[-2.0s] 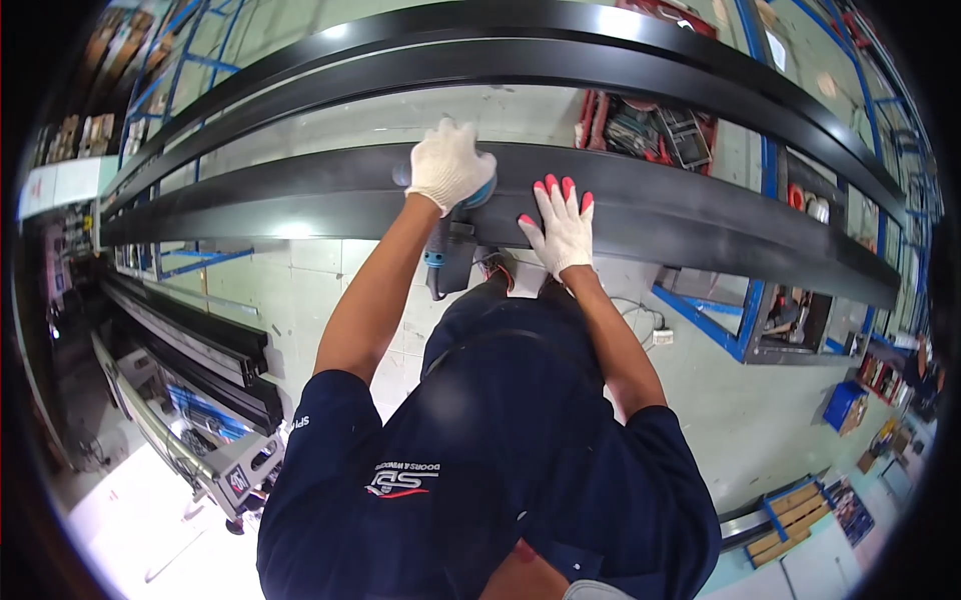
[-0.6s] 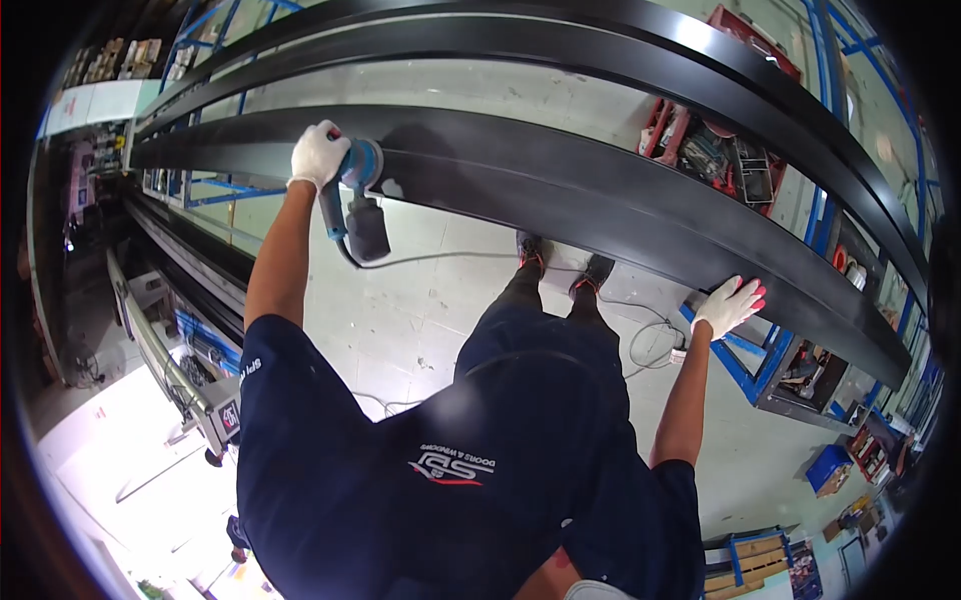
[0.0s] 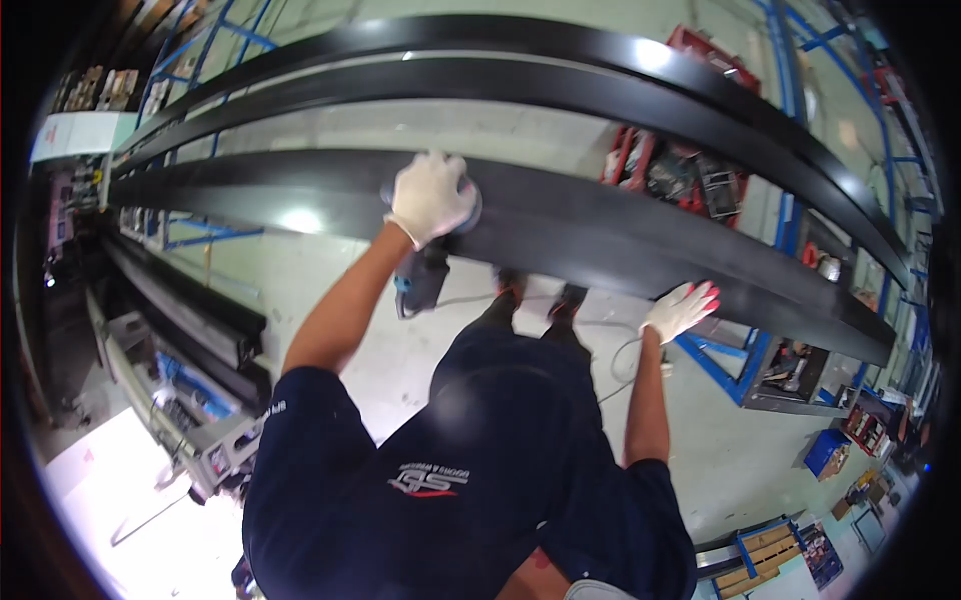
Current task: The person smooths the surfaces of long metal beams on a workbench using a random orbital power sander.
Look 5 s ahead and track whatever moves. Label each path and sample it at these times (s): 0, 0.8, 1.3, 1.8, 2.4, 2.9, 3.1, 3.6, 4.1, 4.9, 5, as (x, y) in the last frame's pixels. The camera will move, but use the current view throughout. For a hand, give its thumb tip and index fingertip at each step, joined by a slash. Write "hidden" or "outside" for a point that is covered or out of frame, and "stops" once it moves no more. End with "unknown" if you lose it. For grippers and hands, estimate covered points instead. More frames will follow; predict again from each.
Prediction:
teal and black orbital power sander: (425, 247) (476, 262) (329, 217) (408, 192) (412, 201) (312, 193) (338, 195) (479, 215) (393, 196) (460, 198) (488, 200)
left hand: (469, 187)/(456, 177) (518, 239)/(521, 223) (313, 162)/(312, 155) (423, 140)/(425, 129) (437, 143)/(436, 118) (303, 138)/(282, 123) (348, 134)/(339, 109) (534, 176)/(540, 146) (376, 131)/(379, 124) (447, 115)/(445, 113) (489, 119)/(485, 121)
right hand: (688, 284)/(708, 283) (685, 281)/(707, 281) (689, 281)/(711, 282) (674, 279)/(696, 280) (665, 282)/(692, 283) (660, 275)/(692, 282) (659, 260)/(694, 275) (655, 265)/(693, 273) (658, 270)/(693, 276) (503, 202)/(520, 181) (473, 206)/(507, 162)

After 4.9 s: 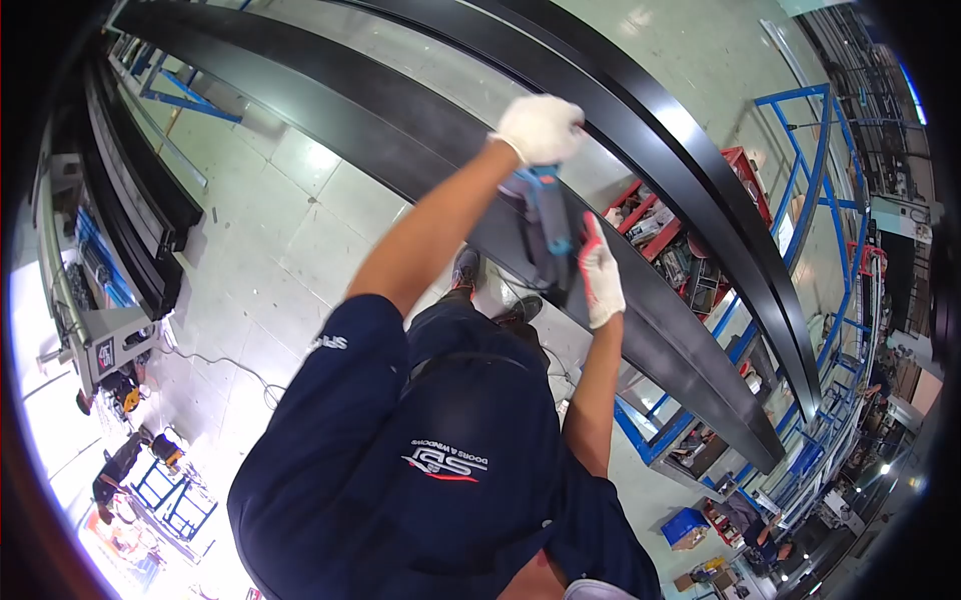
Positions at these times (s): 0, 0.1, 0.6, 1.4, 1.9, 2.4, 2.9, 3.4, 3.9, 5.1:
teal and black orbital power sander: (544, 213) (569, 229) (548, 241) (467, 176) (620, 331) (599, 335) (422, 193) (327, 148) (421, 226) (445, 231)
left hand: (583, 136)/(573, 129) (613, 163)/(601, 158) (586, 190)/(576, 189) (495, 121)/(482, 120) (683, 279)/(673, 275) (648, 279)/(640, 274) (464, 110)/(450, 127) (364, 68)/(361, 85) (472, 159)/(461, 163) (515, 166)/(500, 170)
right hand: (580, 237)/(589, 222) (559, 230)/(599, 204) (540, 247)/(564, 232) (446, 186)/(492, 134) (636, 296)/(667, 283) (624, 296)/(630, 280) (444, 147)/(458, 138) (344, 99)/(360, 96) (448, 193)/(467, 177) (504, 202)/(497, 183)

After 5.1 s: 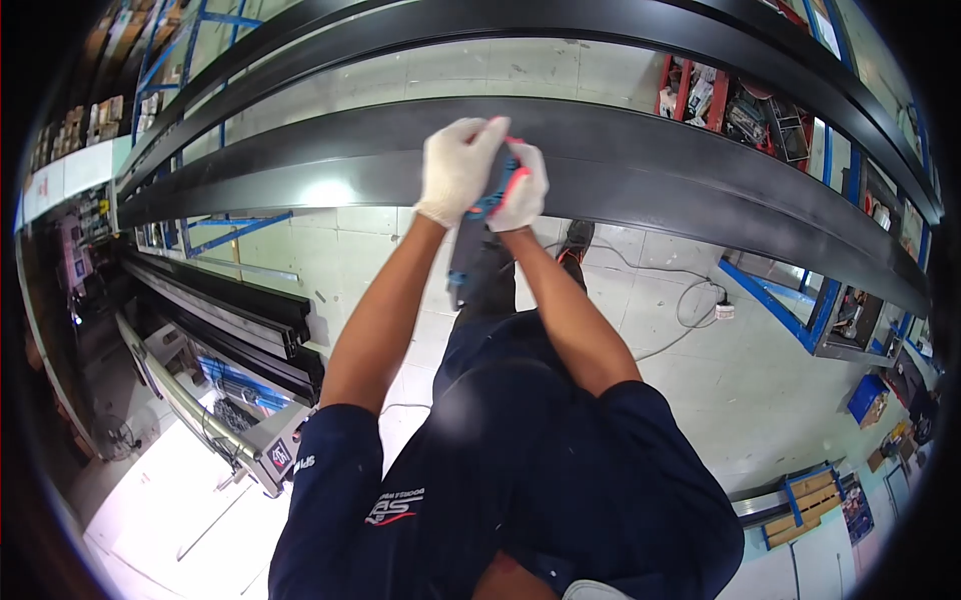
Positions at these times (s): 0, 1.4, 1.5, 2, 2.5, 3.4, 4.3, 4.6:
teal and black orbital power sander: (480, 222) (652, 208) (658, 210) (469, 139) (308, 171) (505, 160) (409, 144) (528, 159)
left hand: (501, 123)/(495, 134) (638, 139)/(622, 130) (645, 146)/(626, 141) (425, 114)/(431, 134) (304, 168)/(299, 173) (486, 147)/(465, 131) (405, 137)/(388, 137) (518, 142)/(495, 127)
right hand: (517, 162)/(505, 145) (664, 112)/(669, 114) (663, 106)/(669, 121) (423, 59)/(453, 70) (255, 130)/(277, 137) (480, 62)/(505, 80) (336, 103)/(373, 85) (476, 70)/(511, 74)

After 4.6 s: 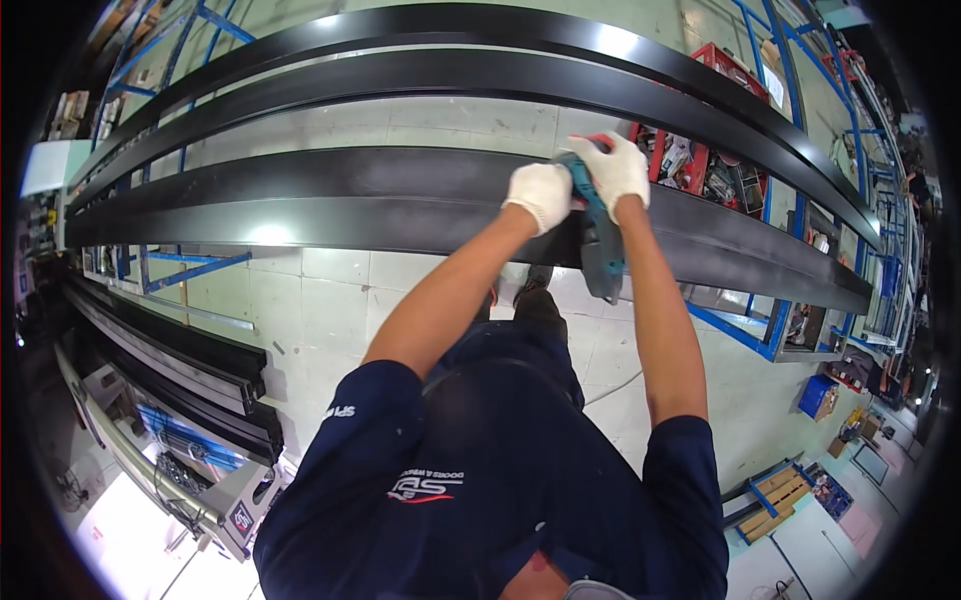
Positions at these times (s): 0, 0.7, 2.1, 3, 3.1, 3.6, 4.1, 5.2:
teal and black orbital power sander: (595, 222) (450, 176) (504, 217) (592, 232) (616, 241) (435, 220) (333, 249) (314, 230)
left hand: (581, 206)/(558, 190) (444, 174)/(417, 173) (490, 204)/(465, 197) (585, 259)/(561, 252) (612, 263)/(582, 258) (424, 221)/(408, 205) (321, 227)/(318, 214) (308, 219)/(306, 214)
right hand: (572, 140)/(587, 146) (389, 127)/(418, 123) (467, 137)/(475, 140) (584, 206)/(590, 194) (622, 212)/(626, 202) (420, 157)/(428, 156) (297, 170)/(308, 169) (276, 152)/(289, 164)

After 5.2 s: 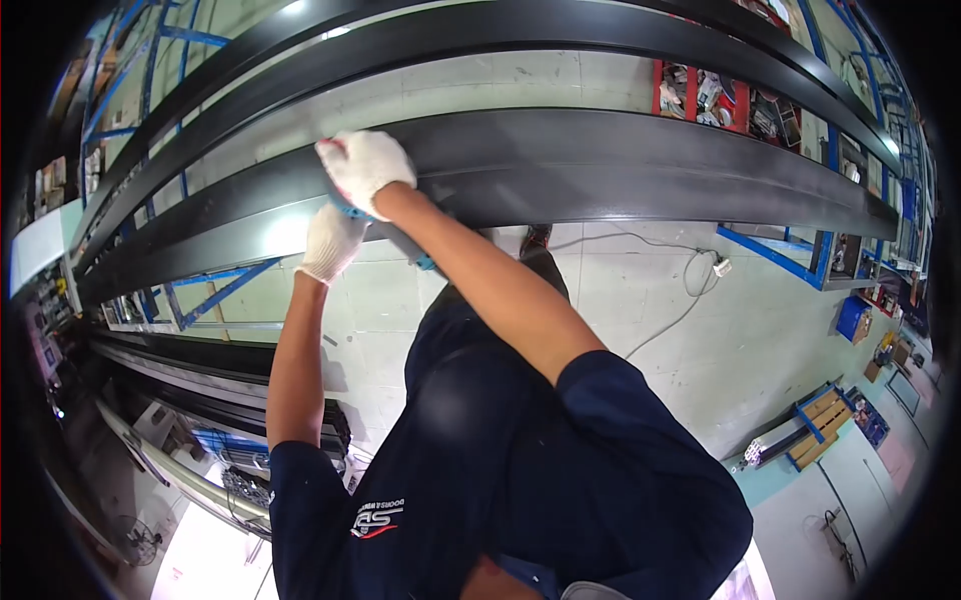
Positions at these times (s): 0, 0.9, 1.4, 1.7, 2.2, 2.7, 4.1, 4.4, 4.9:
teal and black orbital power sander: (381, 222) (673, 209) (455, 200) (400, 218) (684, 204) (578, 174) (410, 192) (463, 200) (679, 219)
left hand: (367, 211)/(362, 205) (655, 203)/(644, 149) (435, 195)/(409, 168) (403, 219)/(391, 212) (551, 191)/(536, 152) (347, 164)/(325, 142) (335, 163)/(323, 143) stops
right hand: (321, 144)/(336, 154) (690, 126)/(681, 139) (369, 154)/(395, 143) (342, 204)/(362, 176) (682, 140)/(701, 141) (544, 113)/(572, 93) (370, 148)/(391, 121) (429, 156)/(456, 128) (685, 155)/(710, 153)

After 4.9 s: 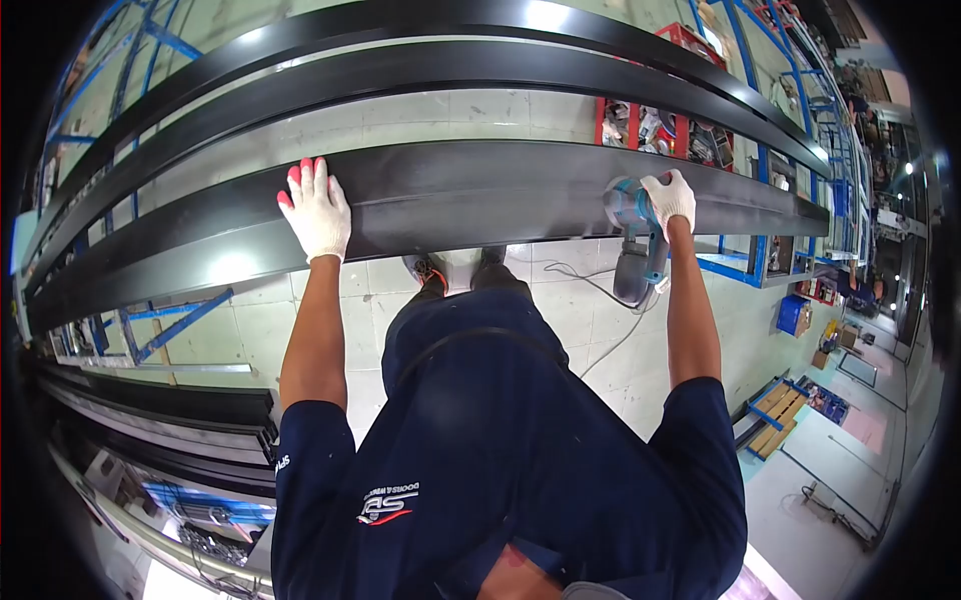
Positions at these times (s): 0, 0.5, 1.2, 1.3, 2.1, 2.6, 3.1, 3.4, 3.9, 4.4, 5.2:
teal and black orbital power sander: (641, 232) (439, 254) (612, 209) (629, 210) (325, 205) (190, 251) (388, 209) (454, 196) (218, 245) (228, 244) (432, 205)
left hand: (330, 179)/(317, 160) (330, 183)/(317, 162) (303, 217)/(288, 196) (309, 216)/(289, 198) (298, 210)/(284, 190) (182, 249)/(177, 245) (378, 193)/(359, 167) (431, 182)/(424, 141) (208, 238)/(204, 230) (212, 229)/(208, 220) (405, 187)/(401, 144)
right hand: (646, 179)/(664, 177) (398, 218)/(411, 192) (613, 152)/(624, 158) (639, 148)/(650, 159) (263, 181)/(294, 149) (132, 233)/(158, 206) (360, 135)/(390, 130) (457, 124)/(462, 120) (171, 194)/(187, 182) (205, 185)/(213, 181) (465, 165)/(458, 154)

